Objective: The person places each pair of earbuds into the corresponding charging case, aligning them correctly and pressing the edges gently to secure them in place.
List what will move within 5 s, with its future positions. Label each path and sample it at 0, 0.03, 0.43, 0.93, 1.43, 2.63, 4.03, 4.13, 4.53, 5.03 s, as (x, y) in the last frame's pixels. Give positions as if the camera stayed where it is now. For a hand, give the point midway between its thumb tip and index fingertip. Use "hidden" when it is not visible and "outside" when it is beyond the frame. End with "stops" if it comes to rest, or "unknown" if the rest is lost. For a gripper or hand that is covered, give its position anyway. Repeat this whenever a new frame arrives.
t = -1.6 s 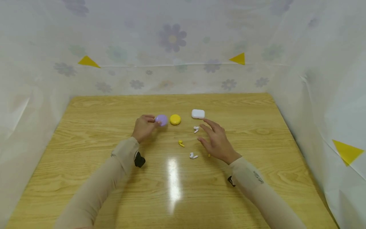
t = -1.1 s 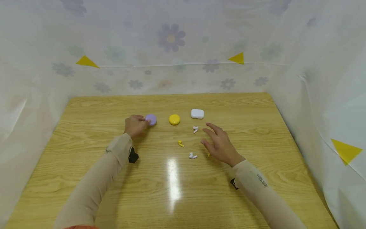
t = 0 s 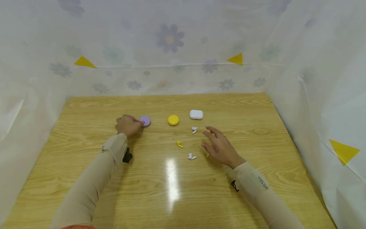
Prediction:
left hand: (143, 123) (143, 123) (142, 122) (150, 114) (175, 119) (173, 120) (175, 124) (175, 124) (175, 124) (173, 127)

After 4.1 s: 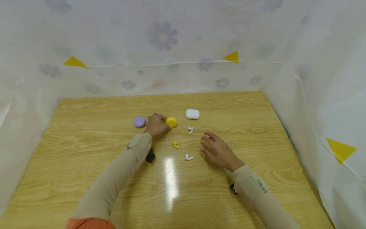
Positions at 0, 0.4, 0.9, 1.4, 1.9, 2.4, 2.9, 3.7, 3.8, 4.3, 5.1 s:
yellow round earbud case: (171, 122) (171, 122) (168, 125) (172, 132) (173, 134) (174, 134) (174, 134) (167, 131) (168, 132) stops
left hand: (171, 124) (171, 124) (168, 128) (171, 135) (173, 136) (174, 137) (175, 138) (167, 136) (167, 137) stops
right hand: (203, 144) (203, 143) (196, 135) (177, 132) (176, 134) (177, 132) (179, 132) (178, 138) (175, 140) stops

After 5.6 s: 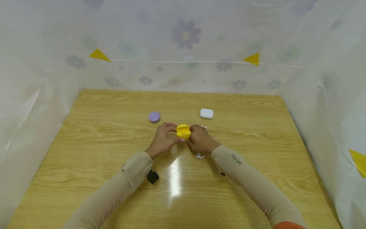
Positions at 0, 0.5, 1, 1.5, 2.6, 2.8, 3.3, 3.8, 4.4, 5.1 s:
yellow earbud: hidden (188, 141) hidden hidden (195, 125) (192, 121) (185, 127) stops
right hand: (188, 138) (188, 139) (188, 139) (194, 140) (196, 125) (193, 122) (185, 126) (185, 129) stops

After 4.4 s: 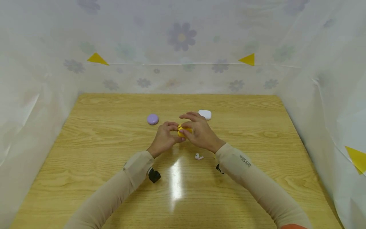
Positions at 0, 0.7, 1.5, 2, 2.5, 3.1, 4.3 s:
right hand: (182, 131) (183, 131) (183, 132) (185, 128) (196, 126) (212, 132) (218, 154)

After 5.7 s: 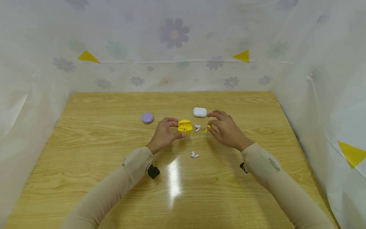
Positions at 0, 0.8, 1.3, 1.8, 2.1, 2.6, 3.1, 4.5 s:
yellow earbud: (208, 128) (194, 124) (191, 125) (189, 126) (188, 127) (188, 127) (188, 127) hidden
right hand: (210, 129) (195, 124) (194, 126) (191, 128) stops

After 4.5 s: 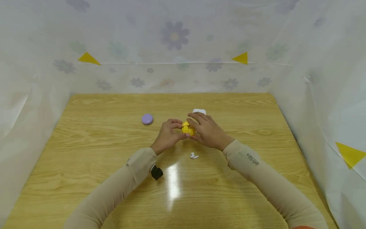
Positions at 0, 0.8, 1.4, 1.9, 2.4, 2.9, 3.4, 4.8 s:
yellow round earbud case: (188, 129) (188, 130) (173, 120) stops
left hand: (189, 133) (186, 130) (171, 120) (171, 117) (170, 118) (179, 114) (197, 114) (201, 115)
right hand: (190, 130) (191, 130) (207, 137) (212, 142) (212, 143) (214, 144) (212, 147) (213, 149)

